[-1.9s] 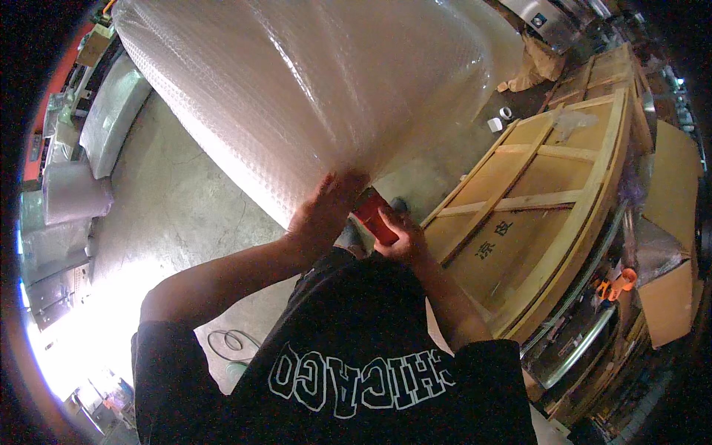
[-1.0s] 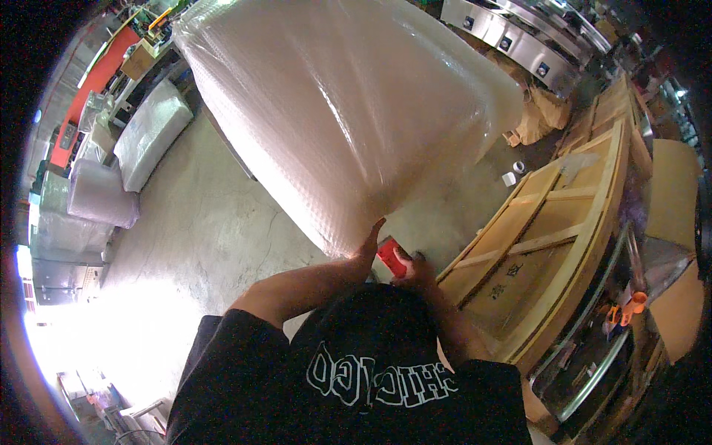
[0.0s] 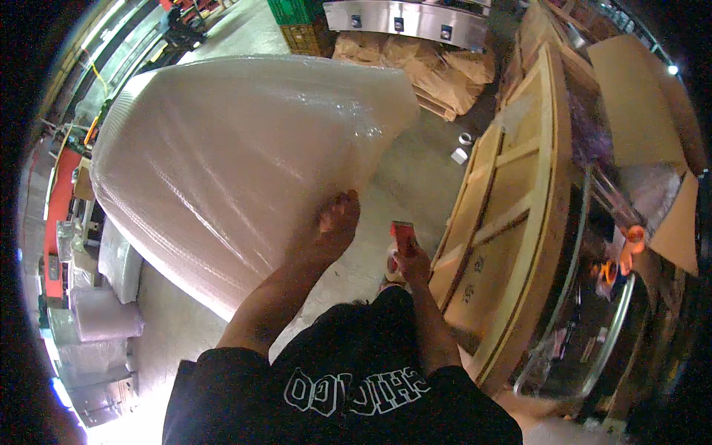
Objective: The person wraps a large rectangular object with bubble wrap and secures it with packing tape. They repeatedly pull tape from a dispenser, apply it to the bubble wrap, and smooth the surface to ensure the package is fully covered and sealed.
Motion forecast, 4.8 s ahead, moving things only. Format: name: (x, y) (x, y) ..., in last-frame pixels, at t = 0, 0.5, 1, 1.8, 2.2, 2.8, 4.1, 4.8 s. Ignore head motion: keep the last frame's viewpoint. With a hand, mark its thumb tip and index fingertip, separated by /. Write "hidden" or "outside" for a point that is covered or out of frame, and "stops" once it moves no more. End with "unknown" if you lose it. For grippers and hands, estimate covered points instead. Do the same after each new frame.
red tape dispenser: (402, 241) (414, 223) (372, 272) (385, 279) (385, 275) (348, 287) (346, 250) (363, 250)
left hand: (357, 210)/(346, 190) (368, 222)/(364, 211) (339, 243)/(348, 254) (295, 236)/(311, 241) (315, 262)/(322, 256) (311, 270)/(321, 280) (306, 220)/(301, 213) (341, 234)/(340, 224)
right hand: (396, 255)/(405, 248) (406, 235)/(419, 217) (382, 294)/(387, 261) (396, 290)/(395, 283) (401, 292)/(399, 285) (372, 285)/(373, 286) (356, 274)/(352, 243) (374, 272)/(366, 244)

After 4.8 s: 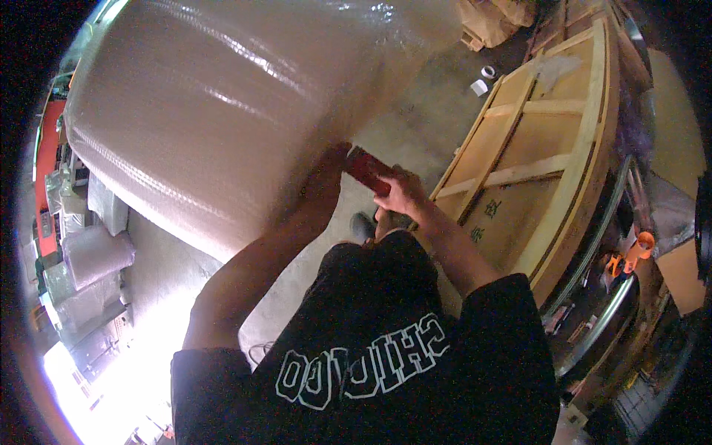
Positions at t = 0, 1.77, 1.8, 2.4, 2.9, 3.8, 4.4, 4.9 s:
red tape dispenser: (368, 171) (412, 130) (411, 129) (447, 166) (480, 164) (506, 140) (476, 105) (456, 134)
left hand: (349, 155)/(348, 142) (385, 100)/(388, 117) (384, 100)/(388, 116) (392, 52)/(396, 75) (458, 117)/(442, 98) (446, 120)/(438, 58) (448, 123)/(449, 54) (403, 91)/(426, 111)
right hand: (378, 198)/(373, 165) (426, 161)/(433, 109) (425, 161)/(432, 108) (471, 163)/(465, 156) (464, 185)/(463, 184) (477, 153)/(480, 156) (461, 143)/(484, 115) (455, 151)/(471, 131)

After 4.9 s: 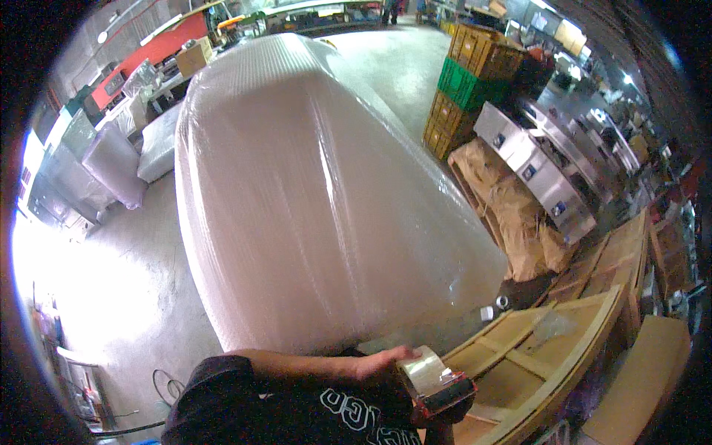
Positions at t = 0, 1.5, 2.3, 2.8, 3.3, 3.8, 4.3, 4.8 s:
red tape dispenser: (436, 383) (405, 398) (418, 399) (404, 368) (413, 380) (425, 391) (430, 350) (403, 335)
left hand: (421, 358)/(427, 367) (398, 372)/(399, 370) (402, 397)/(412, 391) (398, 321)/(410, 317) (419, 309)/(420, 306) (429, 349)/(430, 362) (420, 294)/(413, 291) (405, 298)/(421, 280)
right hand: (430, 384)/(451, 377) (419, 407)/(422, 397) (411, 418)/(422, 407) (405, 387)/(413, 369) (420, 396)/(422, 388) (442, 401)/(437, 400) (417, 374)/(436, 352) (395, 357)/(408, 331)

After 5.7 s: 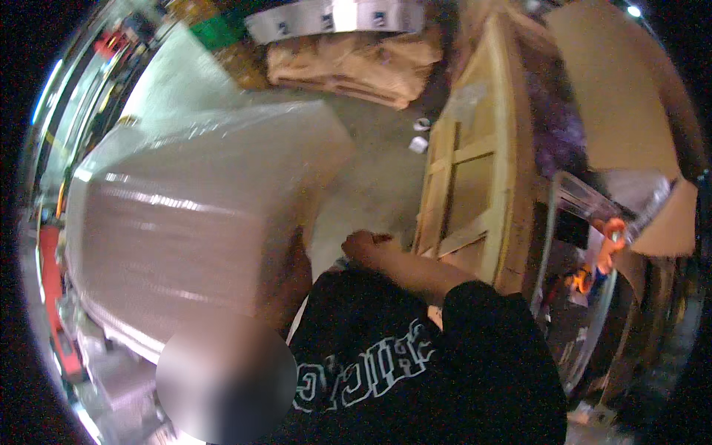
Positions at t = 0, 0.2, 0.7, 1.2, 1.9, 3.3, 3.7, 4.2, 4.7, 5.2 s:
red tape dispenser: (378, 239) (362, 211) (579, 249) (567, 286) stops
large bubble wrap sheet: (195, 217) (195, 217) (195, 217) (185, 216) (206, 202) (210, 211) (197, 217) stops
left hand: (308, 233)/(305, 231) (337, 264)/(325, 241) (335, 182)/(321, 155) (322, 183)/(319, 161) (303, 215)/(297, 203) (333, 224)/(318, 200) (289, 223)/(284, 204) (287, 213)/(288, 197) (293, 219)/(293, 214) (293, 221)/(297, 212)
right hand: (343, 259)/(340, 243) (360, 229)/(366, 208) (573, 252)/(599, 251) (453, 160)/(479, 138) (334, 181)/(326, 159) (348, 195)/(351, 167) (322, 190)/(323, 185) (333, 225)/(325, 224) (325, 249)/(330, 246) (307, 261)/(303, 253)

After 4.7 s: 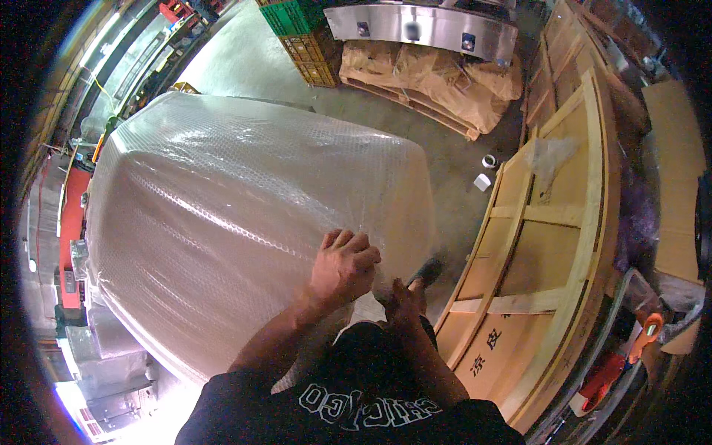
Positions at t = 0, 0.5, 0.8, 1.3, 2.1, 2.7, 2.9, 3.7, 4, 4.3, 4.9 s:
large bubble wrap sheet: (245, 222) (248, 226) (247, 227) (248, 223) (258, 236) (249, 229) (237, 230) (246, 235) (242, 220) (245, 216) (259, 236)
left hand: (370, 262)/(372, 258) (369, 263)/(376, 254) (372, 267)/(371, 266) (365, 258)/(370, 242) (317, 281)/(303, 286) (308, 314)/(317, 309) (311, 314)/(318, 304) (339, 314)/(345, 295) (334, 327)/(344, 310) (335, 333)/(341, 319) (331, 300)/(327, 279)
right hand: (385, 286)/(389, 283) (364, 296)/(360, 285) (354, 301)/(353, 291) (391, 288)/(402, 275) (394, 289)/(403, 286) (365, 306)/(360, 303) (360, 297)/(355, 297) (411, 247)/(396, 248) (388, 236)/(375, 253) (381, 239)/(370, 255) (392, 300)/(379, 281)

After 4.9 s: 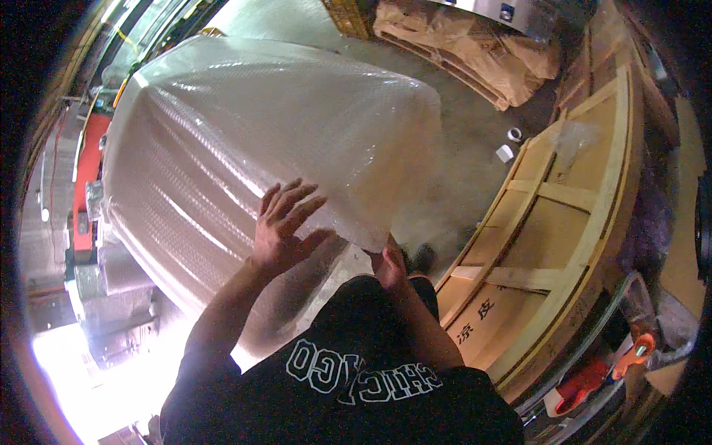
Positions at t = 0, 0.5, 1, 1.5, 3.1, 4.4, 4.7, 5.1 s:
large bubble wrap sheet: (267, 167) (259, 191) (248, 198) (250, 213) (258, 210) (234, 196) (237, 178) (241, 173)
left hand: (322, 229)/(320, 206) (320, 297)/(316, 288) (340, 342)/(341, 331) (377, 302)/(378, 288) (318, 341)/(318, 337) (331, 323)/(325, 309) (341, 265)/(338, 241) (338, 211)/(360, 171)
right hand: (387, 245)/(378, 224) (406, 228)/(391, 215) (396, 231)/(400, 220) (404, 232)/(401, 232) (388, 195)/(388, 204) (428, 223)/(405, 214) (416, 192)/(402, 192) (392, 230)/(391, 221)

